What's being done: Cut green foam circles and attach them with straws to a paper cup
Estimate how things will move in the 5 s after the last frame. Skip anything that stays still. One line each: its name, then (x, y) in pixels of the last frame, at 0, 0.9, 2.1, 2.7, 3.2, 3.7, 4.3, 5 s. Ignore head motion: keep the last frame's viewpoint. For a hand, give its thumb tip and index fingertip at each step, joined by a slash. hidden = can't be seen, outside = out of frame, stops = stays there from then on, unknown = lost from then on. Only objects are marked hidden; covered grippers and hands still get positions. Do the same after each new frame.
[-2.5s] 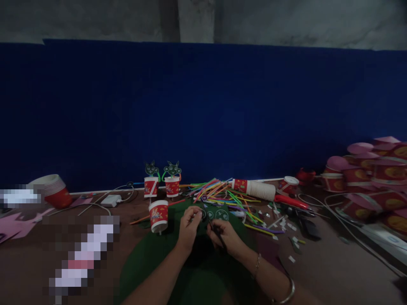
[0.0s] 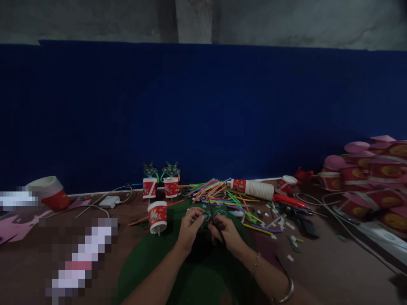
black scissors: (215, 224) (215, 228) (225, 214) (231, 214) (216, 223) (214, 227) stops
large green paw-print cutout: (219, 213) (220, 214) (211, 212) (208, 218) (180, 199) (186, 202) (191, 201) (193, 204)
small green paw-print circle: (204, 218) (202, 217) (216, 249) (215, 252) stops
small green paw-print circle: hidden hidden hidden hidden (191, 203) (198, 203) (204, 202) (206, 202)
left hand: (204, 217)/(203, 221) (200, 216)/(198, 220) (214, 241)/(217, 248) (204, 220)/(207, 218) (192, 208)/(191, 213) (198, 210)/(199, 216) (196, 210)/(194, 210) (199, 212)/(198, 213)
right hand: (206, 226)/(211, 228) (204, 235)/(211, 236) (223, 218)/(225, 207) (223, 212)/(227, 206) (209, 229)/(209, 226) (205, 233)/(207, 232) (202, 239)/(205, 235) (203, 234)/(208, 234)

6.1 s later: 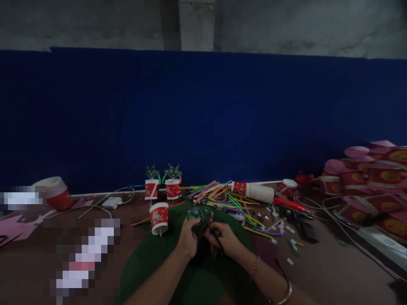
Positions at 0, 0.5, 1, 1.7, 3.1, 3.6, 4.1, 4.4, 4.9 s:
black scissors: (214, 231) (218, 226) (225, 220) (223, 220) (216, 227) stops
small green paw-print circle: (208, 213) (207, 235) (209, 229) (211, 221) (206, 211) stops
left hand: (200, 220)/(200, 214) (197, 215)/(198, 213) (206, 229)/(215, 215) (208, 218)/(204, 222) (207, 218)/(201, 220) (206, 216)/(199, 218) (204, 214)/(200, 216) (206, 216)/(203, 220) (204, 215)/(202, 218)
right hand: (203, 237)/(208, 237) (210, 226)/(212, 227) (216, 216)/(218, 221) (214, 219)/(216, 222) (207, 230)/(213, 234) stops

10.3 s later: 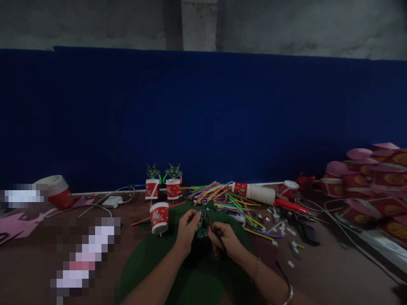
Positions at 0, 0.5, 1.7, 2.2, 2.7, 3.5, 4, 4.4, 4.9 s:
right hand: (204, 235)/(210, 237) (206, 234)/(210, 237) (205, 234)/(210, 237) (206, 235)/(211, 237) (205, 234)/(210, 237) (204, 235)/(206, 225) stops

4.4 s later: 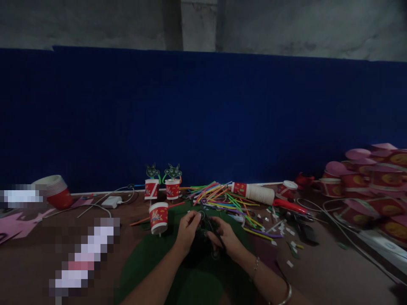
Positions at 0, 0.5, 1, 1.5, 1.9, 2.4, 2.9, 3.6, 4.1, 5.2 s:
right hand: (204, 235)/(206, 222) (204, 234)/(206, 222) (205, 235)/(206, 224) (204, 236)/(206, 225) (204, 237)/(204, 226) (204, 235)/(204, 232) (203, 237)/(205, 236) (204, 236)/(207, 237) (203, 235)/(208, 238) (204, 236)/(210, 239)

